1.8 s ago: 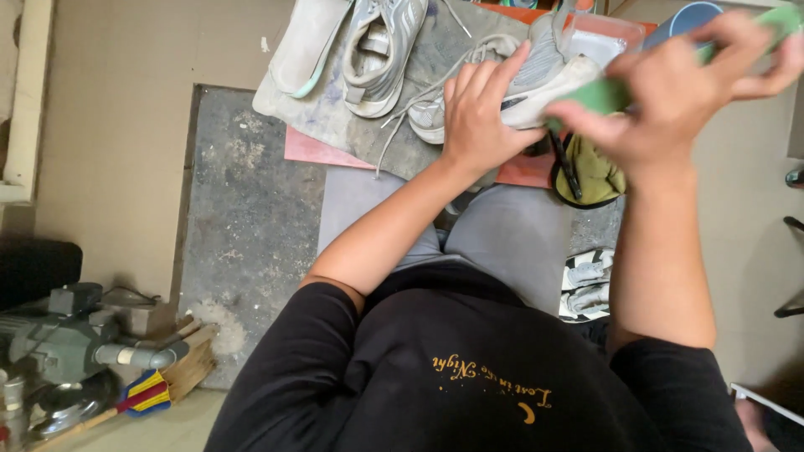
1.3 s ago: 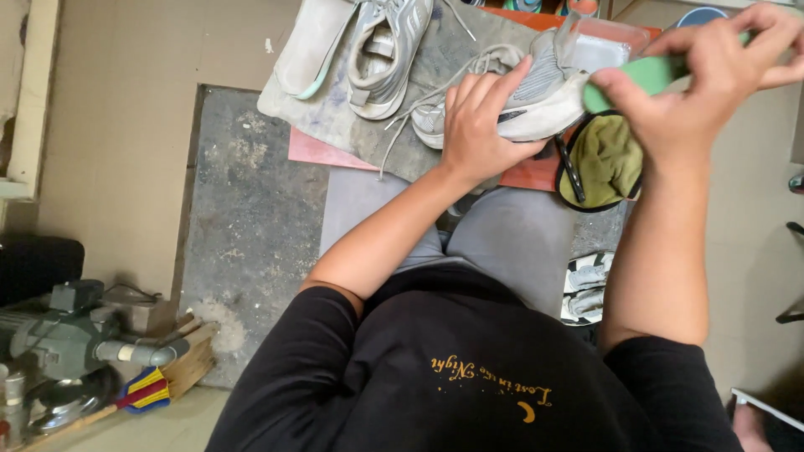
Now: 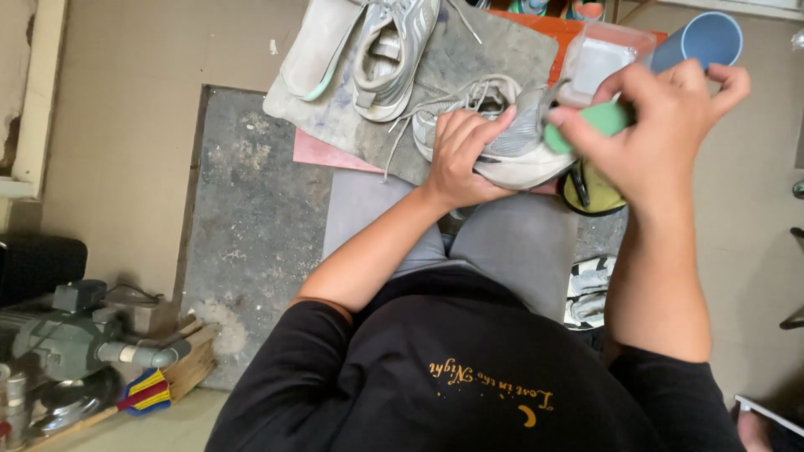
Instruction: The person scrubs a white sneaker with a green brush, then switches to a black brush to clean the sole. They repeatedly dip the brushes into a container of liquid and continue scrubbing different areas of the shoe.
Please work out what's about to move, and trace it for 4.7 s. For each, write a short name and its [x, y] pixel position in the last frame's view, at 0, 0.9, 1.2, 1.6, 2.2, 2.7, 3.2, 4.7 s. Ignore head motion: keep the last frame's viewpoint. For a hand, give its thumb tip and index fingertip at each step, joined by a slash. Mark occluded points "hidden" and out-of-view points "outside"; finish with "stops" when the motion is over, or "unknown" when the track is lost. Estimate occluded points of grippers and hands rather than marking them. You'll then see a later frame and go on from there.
white and grey sneaker with black sole: [509, 136] [513, 137] [511, 139] [505, 140] [503, 143] [501, 136] [449, 99] [446, 89]
green brush: [593, 123] [599, 119] [596, 122] [586, 133] [606, 127] [591, 122] [502, 110] [507, 165]
left hand: [535, 179]/[512, 111] [540, 182]/[516, 114] [534, 185]/[513, 115] [531, 180]/[512, 115] [526, 182]/[505, 117] [507, 176]/[498, 103] [452, 159]/[418, 94] [422, 95]/[442, 5]
right hand: [545, 114]/[603, 105] [554, 109]/[609, 99] [552, 116]/[607, 101] [542, 129]/[591, 113] [566, 117]/[616, 114] [565, 106]/[594, 105] [519, 88]/[509, 103] [575, 114]/[588, 106]

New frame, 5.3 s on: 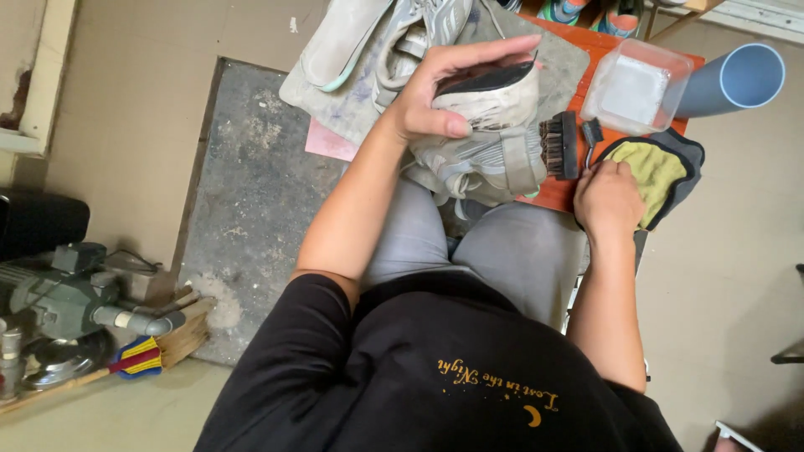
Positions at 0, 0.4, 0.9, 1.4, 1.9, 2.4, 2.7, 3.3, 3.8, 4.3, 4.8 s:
white and grey sneaker with black sole: [484, 132] [491, 120] [490, 120] [488, 122] [491, 124] [508, 118] [507, 113] [530, 114] [529, 114] [534, 116] [541, 120]
thin long-handled black brush: [590, 148] [663, 119] [642, 109] [661, 96] [673, 79] [618, 117] [616, 111] [623, 129] [634, 131] [685, 108] [694, 97]
left hand: [463, 128]/[525, 43] [469, 124]/[532, 42] [462, 112]/[514, 65] [455, 112]/[510, 70] [462, 113]/[515, 72] [489, 106]/[529, 71] [492, 101]/[523, 72] [514, 104]/[546, 68] [509, 94]/[542, 62] [516, 99]/[545, 63] [521, 108]/[547, 64]
right hand: [591, 167]/[598, 174] [673, 141]/[672, 130] [656, 117]/[651, 114] [675, 118]/[678, 104] [682, 93]/[670, 83] [586, 111]/[635, 119] [573, 102]/[622, 108] [544, 131]/[615, 146] [557, 123]/[623, 135] [629, 92]/[696, 124] [635, 72]/[721, 122]

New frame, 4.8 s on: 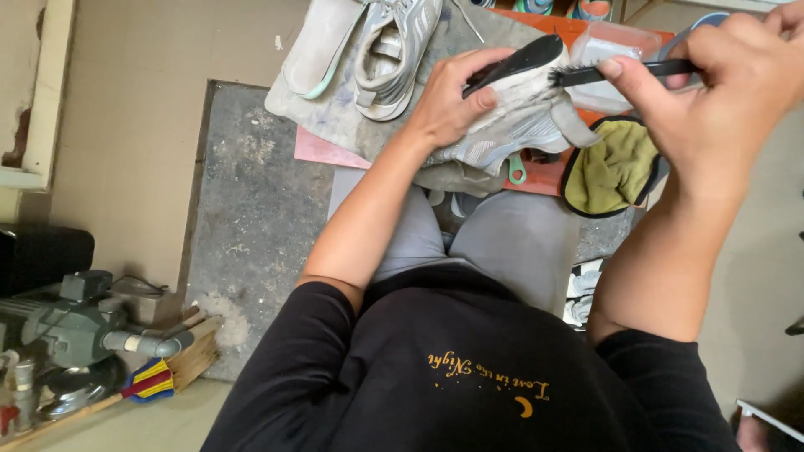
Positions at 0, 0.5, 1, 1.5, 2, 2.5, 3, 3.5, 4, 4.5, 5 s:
white and grey sneaker with black sole: [513, 107] [517, 106] [526, 99] [527, 99] [528, 90] [534, 88] [542, 87] [533, 74] [538, 74] stops
thin long-handled black brush: [653, 69] [625, 95] [620, 115] [650, 88] [633, 101] [613, 102] [657, 71] [643, 82] [624, 78] [646, 58] [635, 67]
left hand: [489, 95]/[514, 54] [503, 96]/[526, 58] [512, 82]/[526, 52] [511, 75]/[524, 46] [519, 73]/[522, 49] [496, 91]/[528, 39] [542, 144]/[522, 28] [539, 123]/[514, 24] [540, 119]/[522, 25] stops
right hand: [596, 52]/[683, 91] [535, 107]/[633, 102] [522, 128]/[596, 122] [574, 81]/[670, 103] [528, 113]/[613, 105] [515, 125]/[582, 114] [579, 64]/[668, 76] [553, 89]/[629, 93] [527, 93]/[598, 84] [582, 55]/[662, 56] [524, 106]/[602, 82]

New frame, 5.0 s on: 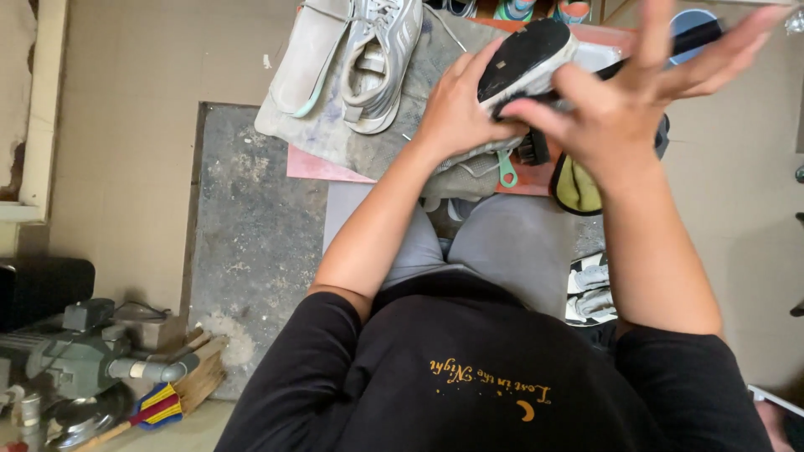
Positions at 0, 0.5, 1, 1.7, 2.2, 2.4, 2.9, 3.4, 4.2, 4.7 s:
white and grey sneaker with black sole: [519, 82] [517, 85] [520, 90] [512, 90] [499, 90] [498, 92] [507, 99] [498, 91] stops
thin long-handled black brush: [607, 73] [619, 59] [640, 53] [631, 50] [614, 57] [602, 77] [643, 55] [642, 88] [631, 89] [635, 77]
left hand: [519, 129]/[498, 40] [520, 131]/[496, 39] [518, 133]/[495, 42] [513, 133]/[490, 41] [505, 133]/[486, 42] [506, 136]/[492, 45] [504, 142]/[493, 51] [503, 131]/[485, 42] stops
right hand: [503, 116]/[578, 88] [538, 64]/[596, 39] [570, 53]/[645, 44] [543, 40]/[616, 46] [514, 71]/[579, 41] [492, 117]/[580, 98] [555, 42]/[630, 48] [548, 85]/[622, 92] [508, 114]/[597, 93] [553, 77]/[636, 81]

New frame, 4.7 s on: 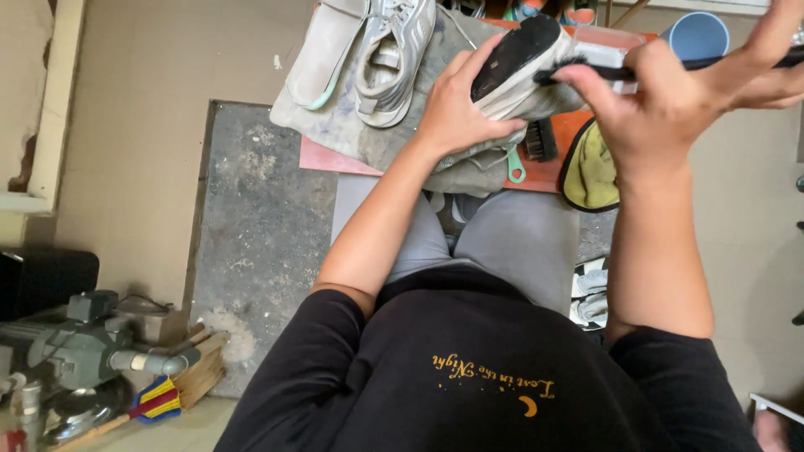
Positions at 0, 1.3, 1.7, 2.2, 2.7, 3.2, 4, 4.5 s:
white and grey sneaker with black sole: [516, 83] [518, 84] [517, 80] [518, 90] [512, 89] [502, 89] [485, 104] [511, 127]
thin long-handled black brush: [647, 72] [623, 60] [610, 80] [633, 55] [650, 55] [623, 62] [569, 82] [633, 46]
left hand: [520, 125]/[499, 35] [520, 128]/[507, 39] [514, 125]/[505, 37] [517, 134]/[512, 44] [504, 127]/[498, 39] [502, 126]/[494, 38] [468, 150]/[499, 47] [500, 160]/[517, 67]
right hand: [567, 70]/[647, 76] [524, 87]/[598, 76] [508, 115]/[578, 102] [560, 57]/[622, 41] [579, 60]/[647, 54] [529, 80]/[600, 74] [483, 104]/[553, 94] [611, 10]/[654, 55]

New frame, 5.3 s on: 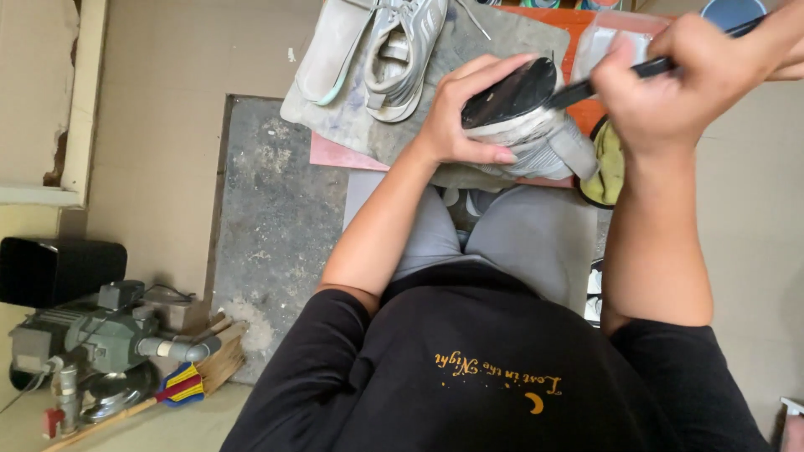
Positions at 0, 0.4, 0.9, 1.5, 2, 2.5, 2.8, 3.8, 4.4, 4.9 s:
white and grey sneaker with black sole: [523, 122] [520, 121] [515, 127] [510, 130] [514, 135] [516, 134] [519, 135] [513, 126] [514, 112] [521, 85]
thin long-handled black brush: [649, 68] [630, 83] [639, 75] [615, 92] [642, 58] [639, 63] [648, 52] [633, 81] [648, 91] [652, 97]
left hand: [513, 157]/[528, 57] [511, 158]/[526, 57] [500, 160]/[526, 59] [488, 163]/[525, 67] [492, 168]/[529, 71] [495, 165]/[530, 68] [497, 166]/[533, 73] [502, 161]/[537, 68] [508, 150]/[533, 56] [512, 122]/[526, 27]
right hand: [622, 45]/[669, 66] [595, 41]/[642, 81] [612, 40]/[649, 79] [583, 62]/[620, 95] [612, 27]/[649, 61] [612, 33]/[656, 64] [616, 29]/[656, 59] [559, 85]/[603, 105] [580, 83]/[606, 121] [570, 76]/[607, 121]

